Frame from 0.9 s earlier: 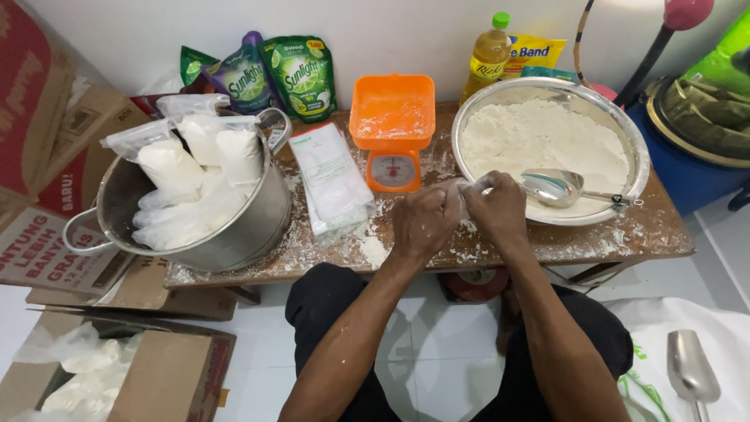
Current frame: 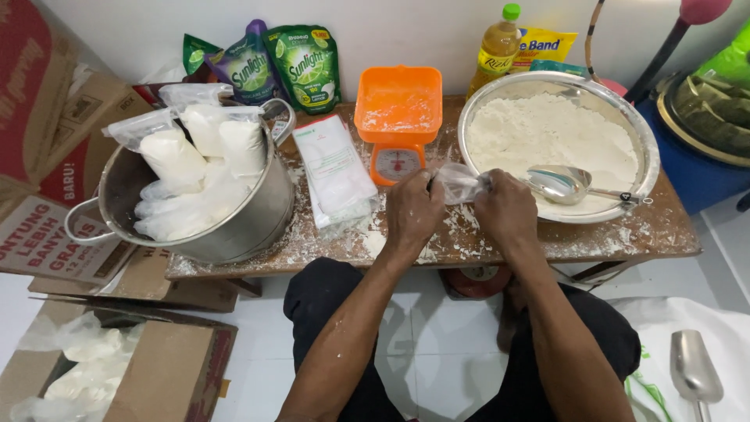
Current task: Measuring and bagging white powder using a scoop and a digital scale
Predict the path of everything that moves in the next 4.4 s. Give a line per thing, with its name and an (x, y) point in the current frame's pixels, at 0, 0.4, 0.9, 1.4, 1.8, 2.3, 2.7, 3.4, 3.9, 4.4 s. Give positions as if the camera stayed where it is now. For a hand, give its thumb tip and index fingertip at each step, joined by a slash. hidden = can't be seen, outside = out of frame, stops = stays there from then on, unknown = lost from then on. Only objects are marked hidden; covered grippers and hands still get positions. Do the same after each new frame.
small clear plastic bag: (458, 184) (441, 184) (453, 191) (453, 195) (459, 192) (457, 193) stops
left hand: (444, 179)/(440, 184) (424, 174)/(429, 179) (423, 176)/(419, 187) (448, 191)/(443, 191) (451, 191)/(444, 197) (448, 187)/(442, 193) (437, 183)/(433, 190) (436, 186)/(425, 198) (432, 184)/(432, 185) (423, 185)/(428, 189)
right hand: (481, 191)/(482, 183) (470, 197)/(463, 191) (494, 181)/(485, 182) (462, 207)/(474, 175) (471, 199)/(477, 183) (480, 196)/(475, 191) (476, 187)/(471, 184) (480, 187)/(475, 181) (478, 190)/(472, 186) (478, 195)/(469, 186)

